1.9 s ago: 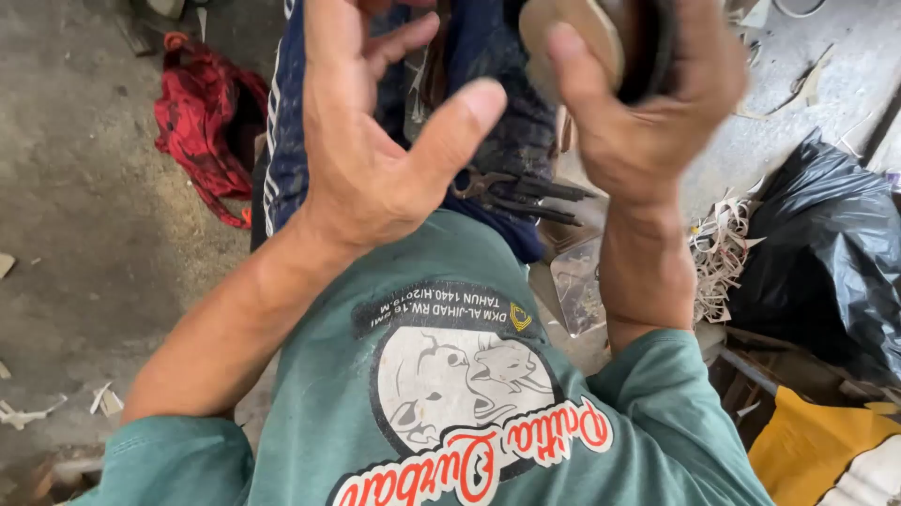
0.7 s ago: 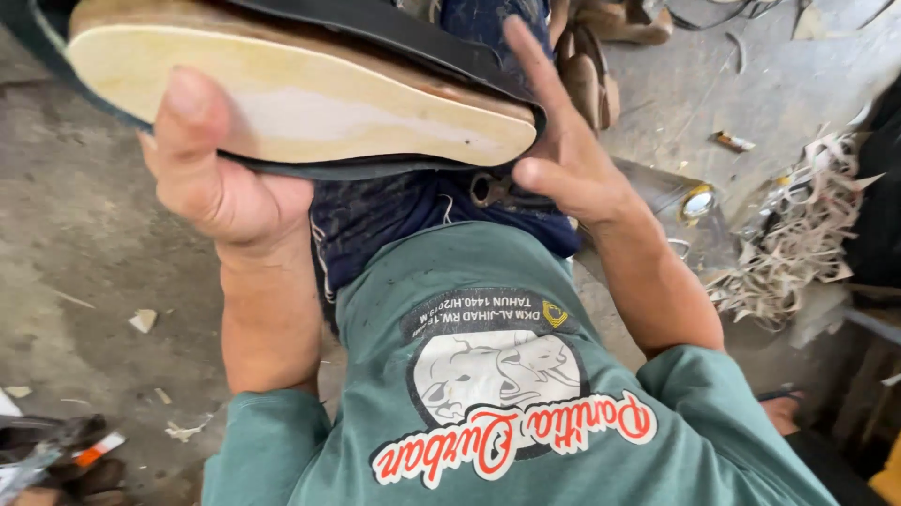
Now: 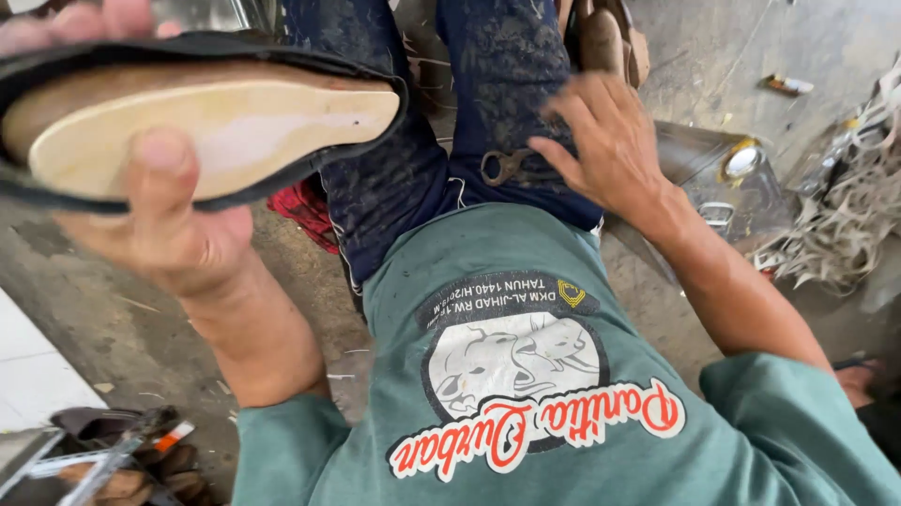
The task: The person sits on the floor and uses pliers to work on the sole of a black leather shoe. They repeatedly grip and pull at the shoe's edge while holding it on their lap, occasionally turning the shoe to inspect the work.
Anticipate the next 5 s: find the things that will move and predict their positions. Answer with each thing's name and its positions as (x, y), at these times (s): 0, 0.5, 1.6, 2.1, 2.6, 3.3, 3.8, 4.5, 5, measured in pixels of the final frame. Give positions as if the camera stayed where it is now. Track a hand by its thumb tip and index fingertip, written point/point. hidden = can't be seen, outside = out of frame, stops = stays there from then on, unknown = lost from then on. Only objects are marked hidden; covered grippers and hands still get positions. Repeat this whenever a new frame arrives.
black leather shoe on a wooden last: (197, 124) (282, 60) (394, 151) (345, 99) (303, 77) (229, 58) (232, 43) (247, 36) (231, 50)
metal pincer pliers with black handles: (535, 169) (568, 131) (539, 216) (456, 169) (452, 158) (386, 123) (355, 118) (366, 112) (353, 123)
left hand: (164, 135)/(55, 87) (316, 55)/(294, 26) (465, 161)/(451, 123) (377, 126)/(348, 54) (359, 123)/(323, 42) (268, 105)/outside (277, 80)/outside (313, 63)/outside (292, 98)/outside
right hand: (529, 140)/(552, 113) (556, 187)/(529, 175) (551, 263)/(542, 245) (471, 221)/(464, 196) (475, 211)/(465, 187) (392, 157)/(399, 142) (376, 152)/(374, 123) (382, 140)/(382, 128) (382, 154)/(378, 144)

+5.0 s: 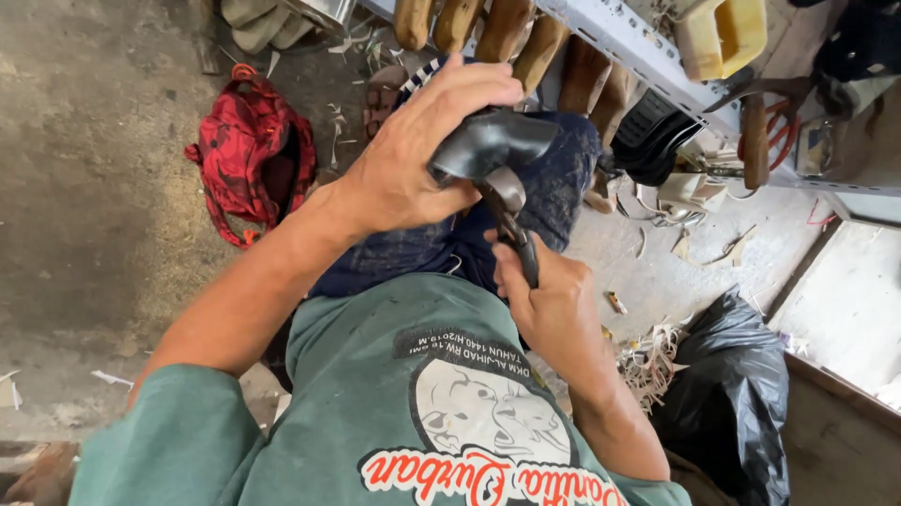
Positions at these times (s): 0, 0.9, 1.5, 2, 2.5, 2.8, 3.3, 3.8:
black leather shoe on a wooden last: (490, 138) (475, 110) (465, 91) (512, 165) (511, 203) (504, 208) (505, 169) (509, 158)
metal pincer pliers with black handles: (511, 225) (540, 175) (520, 101) (516, 247) (514, 279) (512, 276) (508, 221) (502, 203)
right hand: (507, 252)/(494, 238) (532, 215)/(573, 149) (539, 158)/(585, 113) (510, 274)/(495, 268) (509, 306)/(496, 295) (509, 308)/(507, 307) (502, 246)/(495, 234) (496, 224)/(492, 210)

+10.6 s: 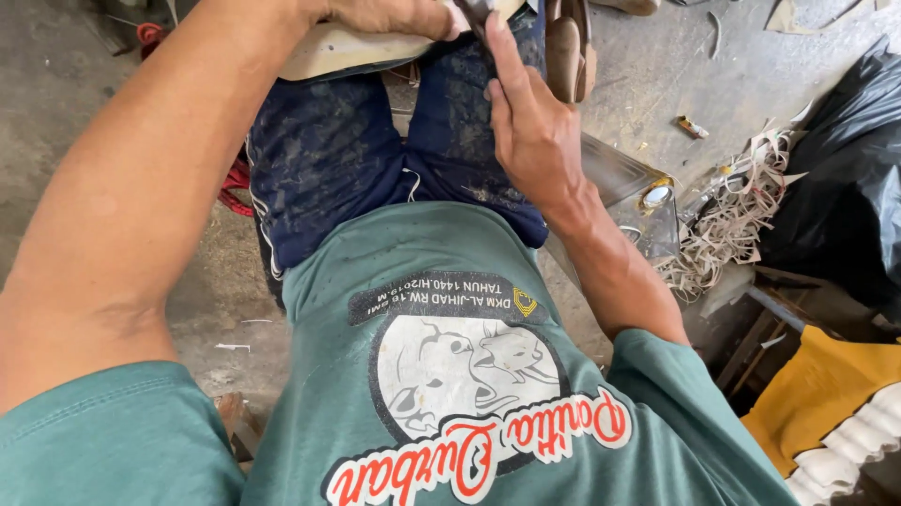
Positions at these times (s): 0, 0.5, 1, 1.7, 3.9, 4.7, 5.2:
black leather shoe on a wooden last: hidden (460, 97) (340, 70) (357, 63) (362, 44) (356, 33) (361, 47)
metal pincer pliers with black handles: (481, 21) (612, 89) (580, 150) (530, 107) (541, 107) (486, 217) (486, 217)
right hand: (499, 83)/(517, 34) (580, 76)/(574, 76) (530, 168)/(530, 153) (520, 109)/(509, 110) (524, 102)/(513, 102) (538, 169)/(540, 146) (513, 176)/(516, 156)

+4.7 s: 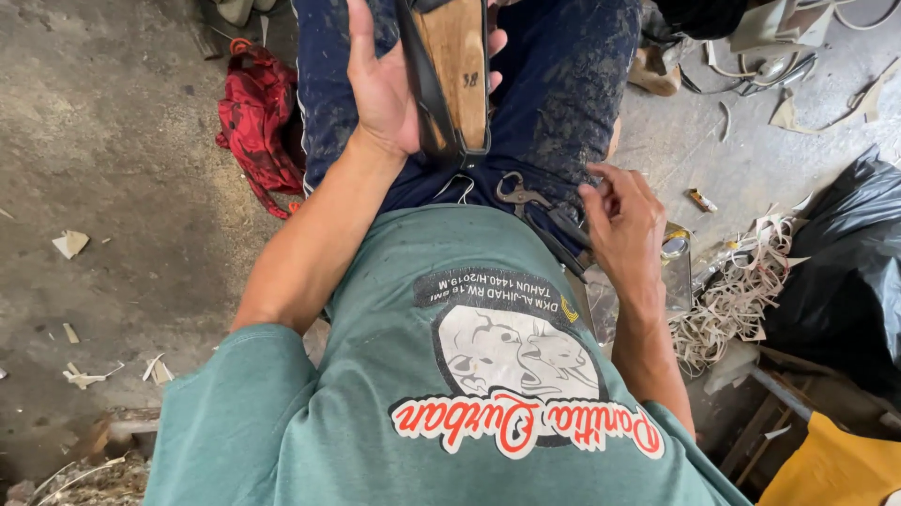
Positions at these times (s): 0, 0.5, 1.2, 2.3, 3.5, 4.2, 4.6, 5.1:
black leather shoe on a wooden last: (450, 56) (453, 68) (505, 83) (497, 71) (483, 78) (499, 64) (495, 43) outside
left hand: (349, 7)/outside (359, 8)/(477, 5) (493, 98)/(455, 16) (495, 42)/outside (488, 26)/outside (510, 36)/outside outside outside
right hand: (585, 187)/(587, 169) (561, 191)/(565, 176) (559, 91)/(578, 67) (515, 106)/(546, 74) (505, 88)/(534, 69) (545, 19)/outside outside outside

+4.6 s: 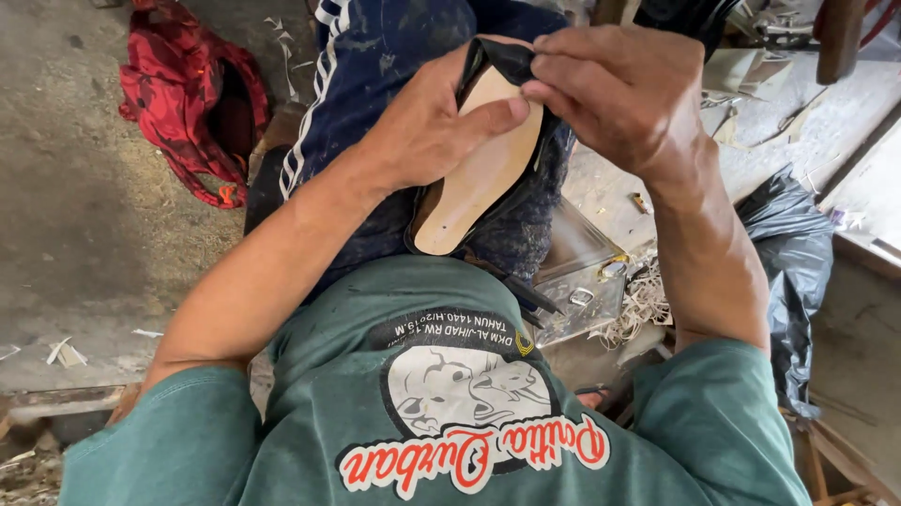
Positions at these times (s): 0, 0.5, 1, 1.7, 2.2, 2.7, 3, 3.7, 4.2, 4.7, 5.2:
black leather shoe on a wooden last: (481, 148) (492, 142) (497, 163) (480, 110) (466, 111) (475, 101) (434, 90) (487, 106) (479, 110) (477, 108) (470, 102)
left hand: (528, 106)/(537, 57) (503, 85)/(507, 52) (419, 164)/(436, 98) (353, 102)/(361, 72) (324, 65)/(324, 74) (291, 45)/(280, 55) (289, 45)/(287, 52) (317, 60)/(303, 65) (300, 60)/(299, 72) (327, 59)/(317, 41) (333, 56)/(310, 48)
right hand: (523, 89)/(543, 66) (649, 136)/(645, 51) (619, 184)/(606, 141) (556, 174)/(593, 127) (552, 172)/(594, 127) (568, 181)/(641, 102) (579, 185)/(628, 112) (565, 173)/(607, 126) (570, 181)/(611, 121) (564, 167)/(597, 117) (567, 165)/(598, 113)

